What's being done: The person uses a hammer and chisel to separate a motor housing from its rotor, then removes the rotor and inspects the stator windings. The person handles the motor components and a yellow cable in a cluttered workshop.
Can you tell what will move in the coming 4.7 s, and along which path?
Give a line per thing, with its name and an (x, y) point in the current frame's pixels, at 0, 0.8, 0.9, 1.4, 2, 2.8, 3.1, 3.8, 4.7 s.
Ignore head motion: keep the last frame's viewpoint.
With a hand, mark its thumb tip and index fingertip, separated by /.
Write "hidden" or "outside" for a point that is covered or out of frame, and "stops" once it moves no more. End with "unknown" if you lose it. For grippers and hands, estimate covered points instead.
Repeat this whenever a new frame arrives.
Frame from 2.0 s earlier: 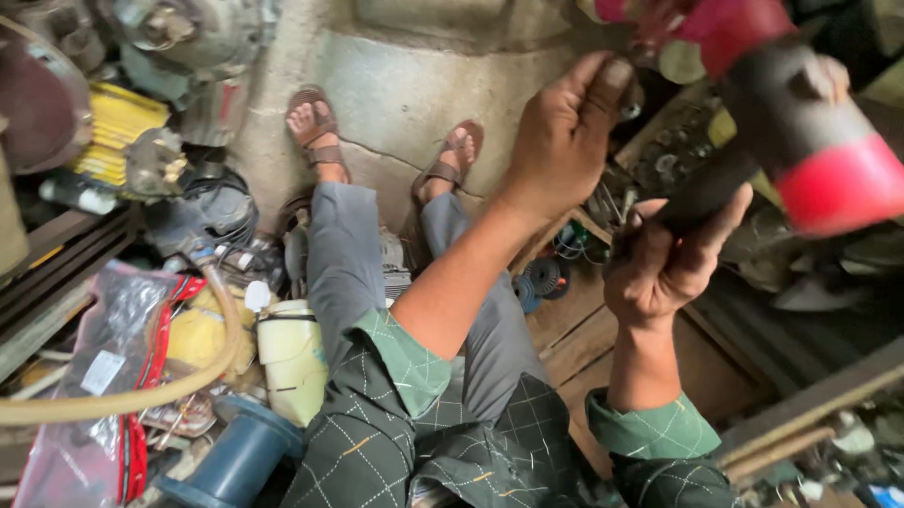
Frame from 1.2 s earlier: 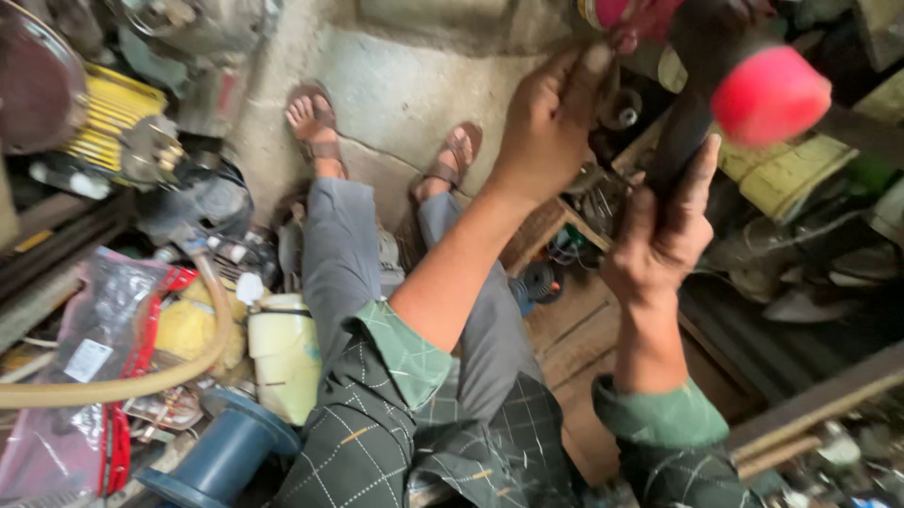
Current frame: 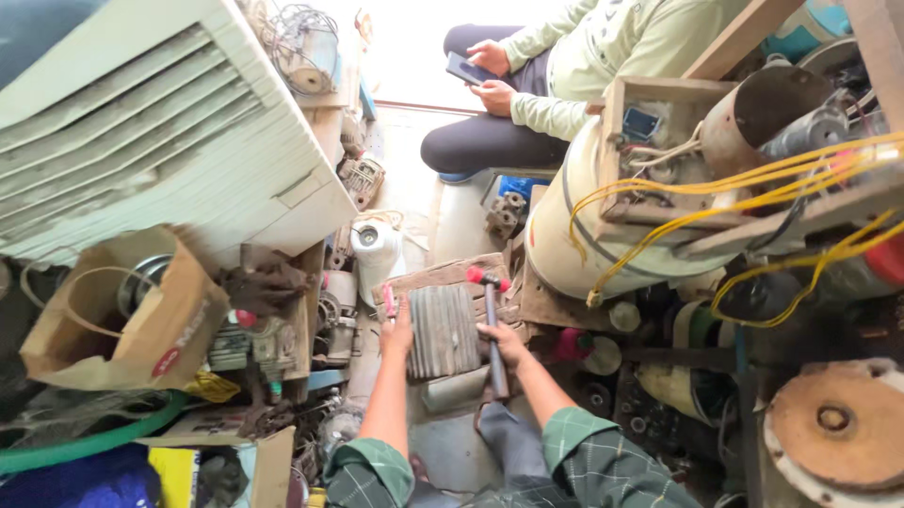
red-faced mallet: (492, 317) (488, 326) (488, 326) (562, 347) (563, 335) (559, 339) (522, 330) (510, 348) (584, 456)
red-handled chisel: (388, 301) (381, 294) (381, 295) (451, 285) (460, 271) (477, 302) (422, 301) hidden (471, 425)
ribbed grey stator housing: (444, 332) (439, 342) (442, 344) (500, 352) (512, 341) (507, 332) (469, 333) (463, 338) hidden
left hand: (403, 288)/(402, 313) (408, 287)/(405, 309) (411, 291)/(406, 312) (474, 297)/(475, 309) (486, 278)/(468, 296) (503, 330)/(466, 322) (449, 327)/(428, 317) unknown
right hand: (471, 318)/(473, 321) (472, 327)/(472, 332) (476, 328)/(475, 332) (545, 364)/(547, 367) (551, 339)/(547, 340) (541, 351)/(539, 353) (488, 353)/(502, 357) (481, 363)/(496, 359) (548, 492)/(549, 476)

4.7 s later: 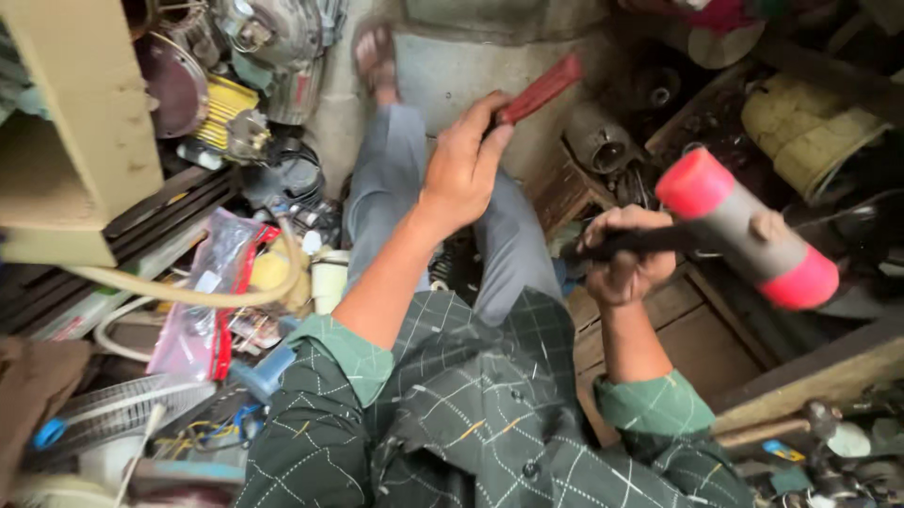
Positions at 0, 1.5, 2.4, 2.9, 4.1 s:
red-faced mallet: (720, 233) (686, 153) (630, 247) (728, 181) (692, 117)
red-handled chisel: (534, 93) outside (572, 0) (583, 3) (565, 6)
left hand: (504, 135)/(508, 103) (521, 5)/outside (549, 19)/(563, 21) (568, 33)/(584, 50) (554, 27)/(564, 25)
right hand: (624, 255)/(624, 223) (589, 178)/(606, 152) (596, 182)/(610, 161) (631, 205)/(643, 185) (588, 129)/(588, 135)

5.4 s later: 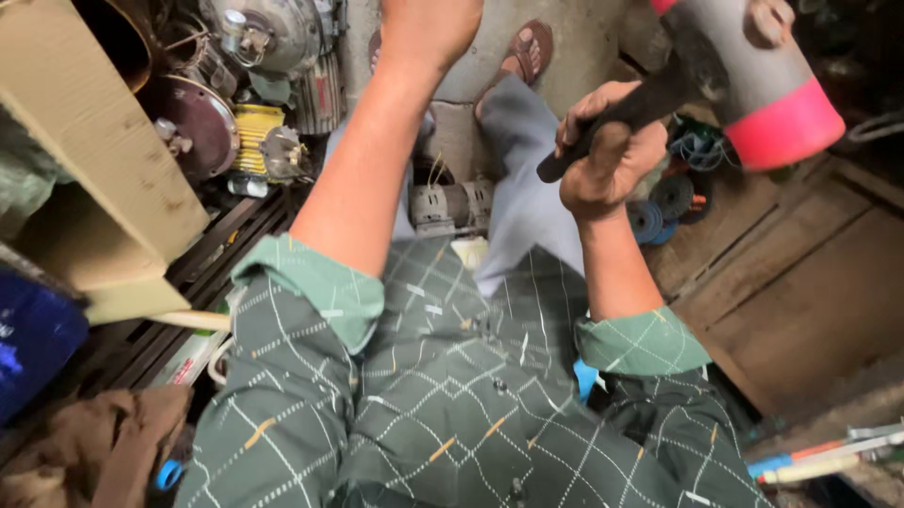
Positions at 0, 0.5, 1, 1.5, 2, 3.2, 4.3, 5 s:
red-faced mallet: (706, 73) outside outside hidden outside hidden outside outside
red-handled chisel: hidden hidden hidden (758, 347) outside hidden (893, 378) hidden
ribbed grey stator housing: hidden hidden hidden outside outside outside (741, 30) outside
right hand: (613, 141)/(590, 112) (593, 64)/outside (630, 8)/outside (688, 350)/(738, 335) (878, 345)/outside unknown

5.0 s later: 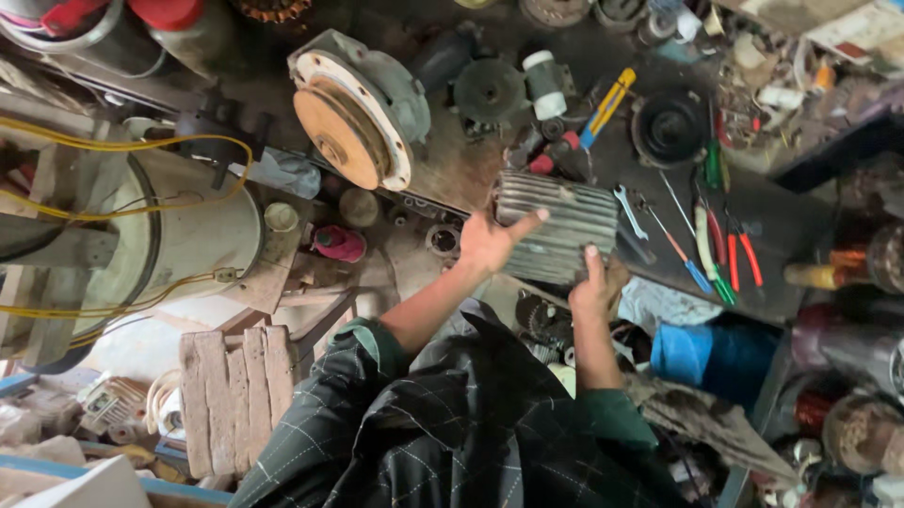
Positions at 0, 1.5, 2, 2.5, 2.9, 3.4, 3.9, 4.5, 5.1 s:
ribbed grey stator housing: (554, 229) (568, 199) (574, 181) (581, 164) (566, 171) (563, 169) (554, 165) (560, 202) (551, 177)
wooden plank stool: (240, 398) (240, 398) (280, 391) (338, 406) (324, 405) stops
left hand: (543, 213)/(518, 195) (305, 430)/(314, 362) (316, 431)/(305, 395) (373, 446)/(391, 415) (382, 452)/(406, 443) (365, 420)/(382, 410) (321, 451)/(336, 444) (333, 458)/(344, 443) (319, 139)/(314, 141)

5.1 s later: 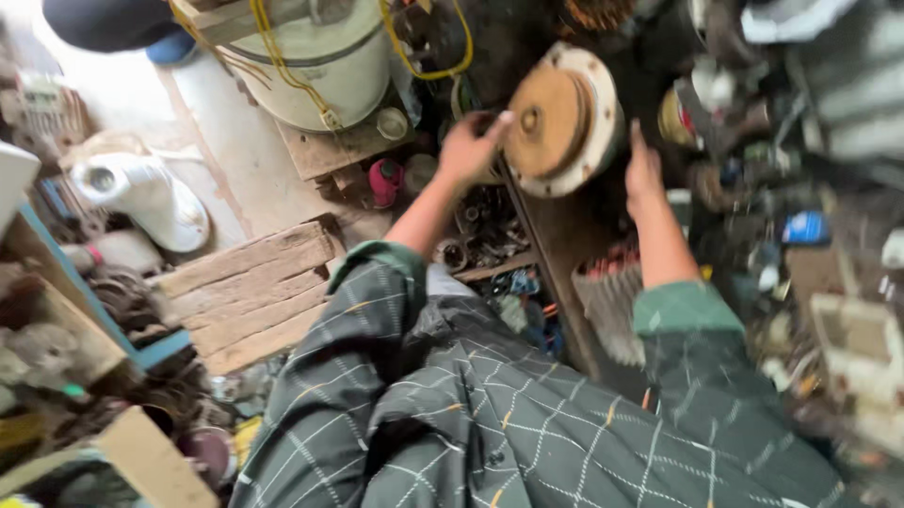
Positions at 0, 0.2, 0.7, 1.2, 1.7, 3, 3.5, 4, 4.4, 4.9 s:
rotor with flange and impeller: (562, 120) (570, 124) (578, 122) (492, 170) (330, 288) (261, 324) (229, 328) (223, 332) (241, 330) (254, 313)
left hand: (510, 117)/(490, 112) (551, 98)/(520, 84) (583, 106)/(537, 75) (419, 185)/(419, 167) (262, 282)/(284, 266) (188, 325)/(192, 324) (181, 319)/(180, 319) (198, 313)/(203, 308) (212, 313)/(216, 307) (226, 294)/(227, 289)
right hand: (635, 118)/(620, 136) (635, 142)/(615, 141) (638, 137)/(618, 134) (509, 161)/(535, 178) (339, 272)/(369, 272) (292, 278)/(294, 273) (313, 342)/(299, 301) (233, 372)/(217, 314) (241, 364)/(225, 319) (259, 351)/(249, 296)

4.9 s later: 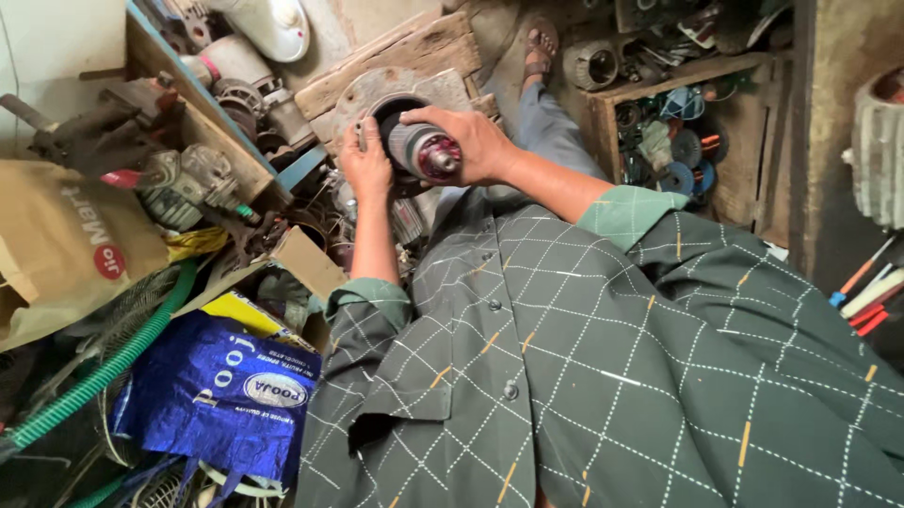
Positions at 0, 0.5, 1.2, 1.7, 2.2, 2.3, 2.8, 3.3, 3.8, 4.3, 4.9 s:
ribbed grey stator housing: (881, 148) (881, 148) outside outside outside outside outside outside (833, 112) (781, 113) (580, 154)
left hand: (369, 110)/(365, 103) (364, 179)/(353, 171) (728, 133)/(723, 92) outside outside outside outside outside (805, 84)/(786, 86) (661, 141)/(696, 74) (458, 108)/(455, 61)
right hand: (420, 179)/(407, 113) (635, 203)/(659, 175) outside outside (850, 203)/(846, 182) (811, 218)/(800, 202) outside outside (886, 123)/(871, 99) (783, 143)/(731, 80) (592, 147)/(545, 116)

